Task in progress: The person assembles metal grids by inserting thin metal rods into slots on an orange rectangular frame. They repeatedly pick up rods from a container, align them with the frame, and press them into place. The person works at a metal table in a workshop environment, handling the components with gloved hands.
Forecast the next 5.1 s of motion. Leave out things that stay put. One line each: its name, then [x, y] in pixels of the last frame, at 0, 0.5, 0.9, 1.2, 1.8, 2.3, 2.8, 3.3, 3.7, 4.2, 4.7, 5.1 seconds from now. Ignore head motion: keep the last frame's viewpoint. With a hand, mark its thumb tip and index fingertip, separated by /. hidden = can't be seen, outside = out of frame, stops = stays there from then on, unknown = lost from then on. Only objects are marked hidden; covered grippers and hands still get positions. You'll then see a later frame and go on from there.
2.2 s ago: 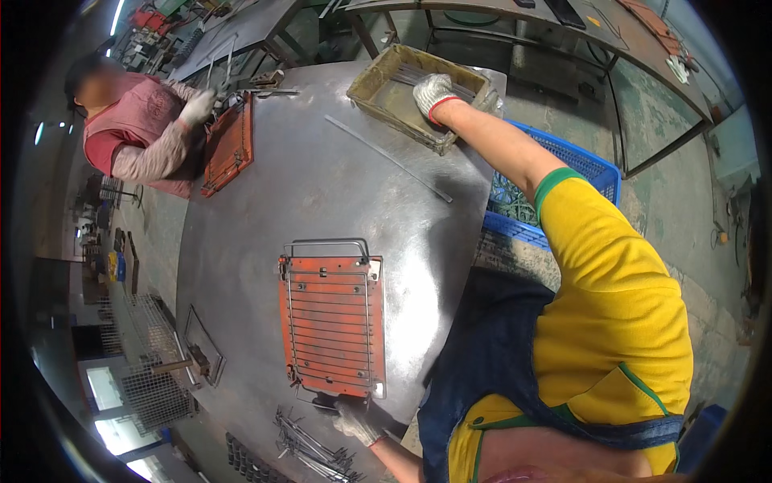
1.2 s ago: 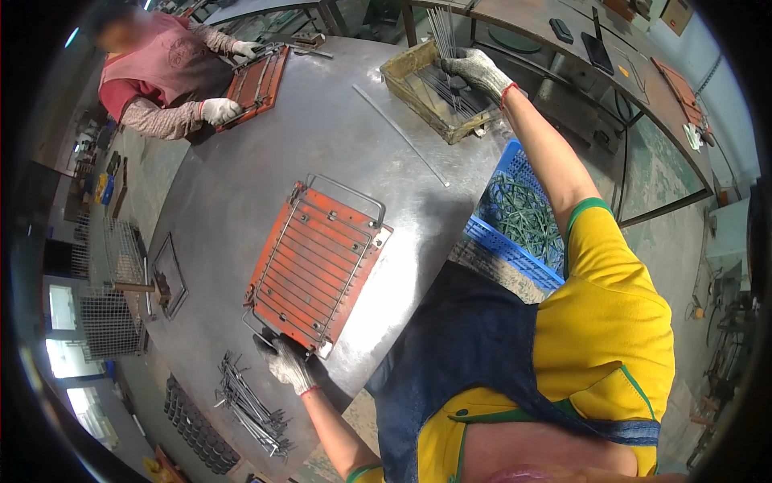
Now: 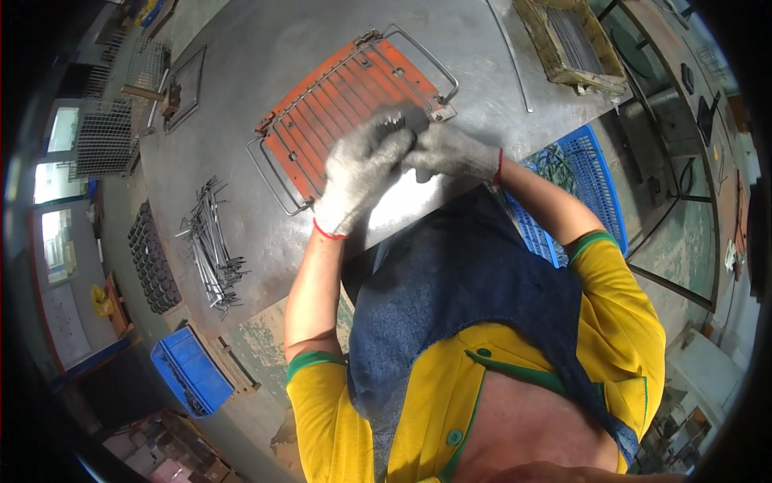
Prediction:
bunch of thin straight metal rods: [398, 127] [381, 146] [368, 146] [373, 112] [373, 101] [379, 111] [356, 121] [343, 132] [357, 122] [344, 131] [350, 130] [351, 129]
left hand: [405, 136]/[405, 119] [388, 155]/[391, 137] [381, 132]/[393, 128] [360, 85]/[376, 84] [374, 84]/[351, 83] [382, 80]/[371, 59] [372, 118]/[366, 87] [350, 152]/[345, 120] [406, 106]/[392, 71] [335, 156]/[328, 126] [348, 148]/[334, 117] [329, 164]/[318, 137]
right hand: [403, 161]/[398, 157] [392, 174]/[398, 177] [397, 177]/[392, 168] [382, 152]/[373, 145] [389, 146]/[370, 130] [423, 48]/[429, 39] [421, 66]/[423, 56] [424, 68]/[428, 55] [425, 67]/[429, 59] [427, 63]/[430, 59] stops

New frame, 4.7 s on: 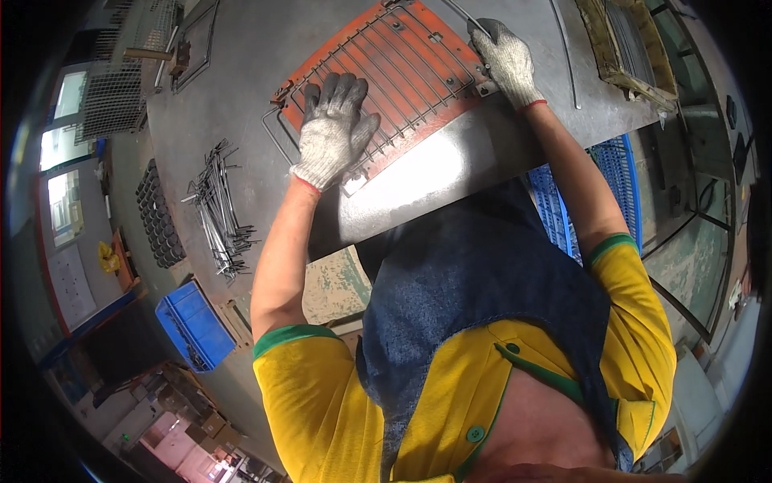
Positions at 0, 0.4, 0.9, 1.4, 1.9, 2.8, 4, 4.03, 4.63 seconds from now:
bent metal wire: hidden hidden hidden hidden hidden hidden [186, 193] [183, 186] [432, 55]
left hand: [377, 117]/[364, 82] [354, 133]/[343, 102] [357, 134]/[344, 99] [367, 129]/[345, 91] [352, 92]/[339, 68] [372, 32]/[366, 26] [199, 196]/[194, 201] [195, 185]/[190, 190] [446, 65]/[446, 75]
right hand: [475, 31]/[479, 29] [477, 34]/[477, 27] [480, 30]/[479, 26] [477, 32]/[478, 26] [477, 31]/[479, 27] [478, 39]/[483, 22] [562, 26]/[555, 11] [546, 34]/[539, 19] [463, 110]/[462, 98]

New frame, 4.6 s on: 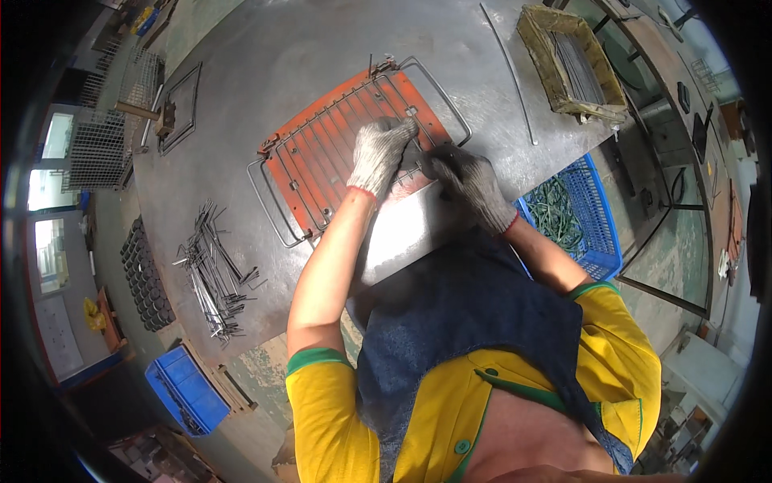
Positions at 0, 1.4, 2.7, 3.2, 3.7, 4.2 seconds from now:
left hand: [412, 126]/[412, 135] [237, 184]/[230, 183] [305, 179]/[315, 181] [307, 183]/[304, 171] [312, 186]/[305, 168] [278, 188]/[257, 177]
right hand: [430, 166]/[428, 154] [460, 135]/[455, 116] [341, 241]/[321, 219] [332, 235]/[327, 224] [326, 241]/[325, 227] [360, 226]/[350, 218]

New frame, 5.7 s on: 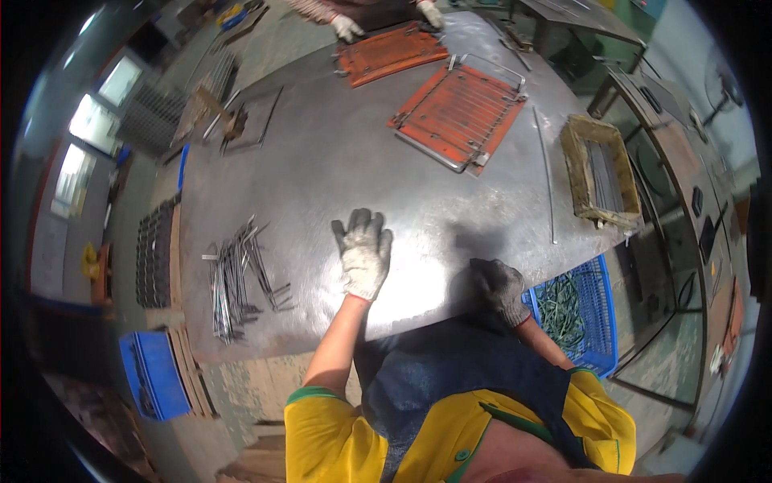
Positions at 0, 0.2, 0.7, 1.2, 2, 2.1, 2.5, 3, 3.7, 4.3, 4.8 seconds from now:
orange rectangular jig with metal handles: [390, 53] [390, 53] [331, 136] [349, 164] [390, 215] stops
bunch of thin straight metal rods: hidden hidden hidden hidden [593, 158] [593, 156] [612, 153] [610, 157] [430, 246] [435, 275] [427, 252]
left hand: [387, 230]/[382, 220] [364, 249]/[357, 240] [325, 170]/[292, 188] [319, 213]/[298, 208] [301, 248]/[286, 232] [302, 247]/[287, 231] [303, 241]/[288, 225] [303, 234]/[282, 225] [435, 258]/[440, 244] [446, 287]/[446, 262] [436, 261]/[431, 258]
right hand: [476, 275]/[474, 263] [476, 270]/[474, 259] [478, 272]/[476, 259] [487, 260]/[483, 249] [590, 171]/[592, 173] [592, 171]/[593, 172] [602, 162]/[603, 169] [602, 149]/[589, 149] [429, 277]/[425, 265] [432, 290]/[417, 271] [428, 278]/[426, 267]

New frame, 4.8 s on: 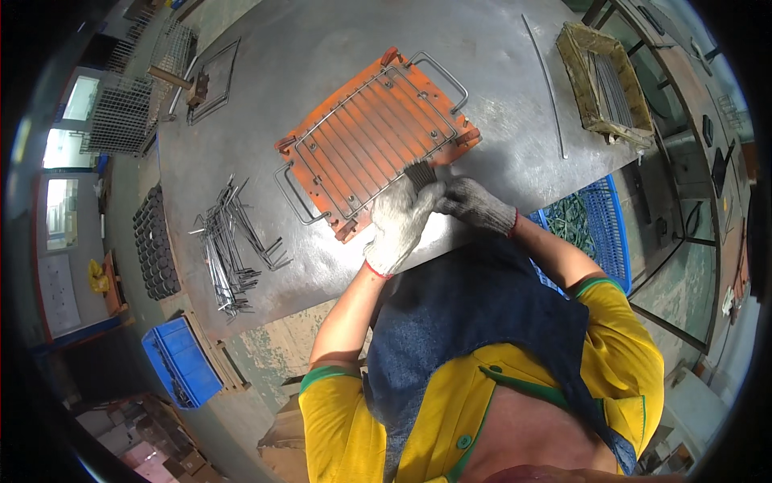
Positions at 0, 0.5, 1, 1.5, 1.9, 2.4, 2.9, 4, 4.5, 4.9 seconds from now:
bunch of thin straight metal rods: [422, 178] [391, 112] [395, 112] [404, 130] [407, 131] [374, 132] [370, 149] [369, 142] stops
bent metal wire: hidden hidden hidden hidden hidden hidden hidden [229, 230] [224, 237] [301, 173]
left hand: [434, 186]/[428, 184] [390, 101]/[403, 105] [396, 100]/[391, 112] [406, 108]/[394, 87] [420, 116]/[414, 91] [395, 129]/[383, 98] [363, 150]/[356, 118] [247, 225]/[239, 234] [233, 231]/[237, 239] [308, 179]/[314, 176]
right hand: [428, 206]/[424, 194] [424, 129]/[400, 136] [412, 147]/[396, 142] [438, 99]/[450, 90] [443, 110]/[447, 87] [444, 99]/[449, 82] [451, 89]/[453, 88] [457, 86]/[458, 85] [456, 87]/[457, 82] [465, 87]/[466, 73]

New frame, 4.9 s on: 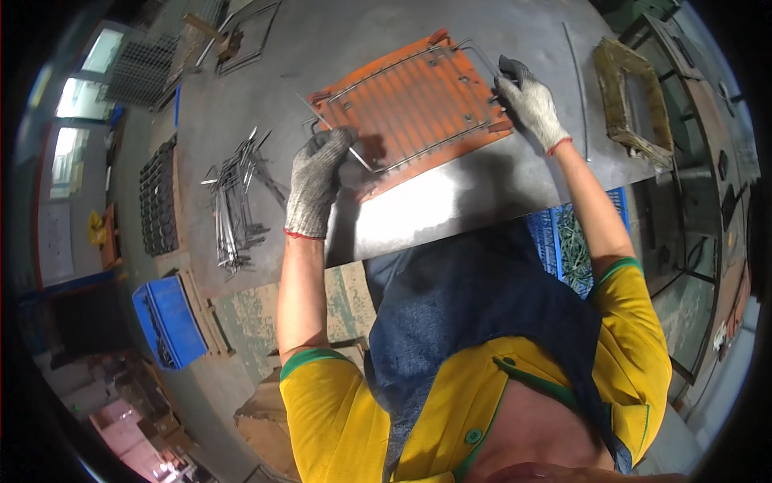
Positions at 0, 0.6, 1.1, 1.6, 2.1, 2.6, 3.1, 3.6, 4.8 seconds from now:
bent metal wire: [333, 130] [454, 86] stops
bent metal wire: hidden hidden hidden hidden hidden [251, 181] [297, 161] [327, 141] [346, 144]
left hand: [341, 136]/[345, 136] [463, 98]/[466, 104] [462, 92]/[449, 76] [463, 93]/[451, 77] [400, 95]/[386, 83] [262, 182]/[259, 191] [280, 145]/[291, 142] [318, 128]/[333, 122] [359, 135]/[350, 121]
right hand: [503, 77]/[505, 65] [485, 118]/[480, 117] [479, 133]/[482, 119] [491, 117]/[497, 93] [499, 108]/[493, 97] [499, 107]/[494, 96] [442, 144]/[433, 129] [387, 192]/[373, 178] [360, 166]/[366, 153]

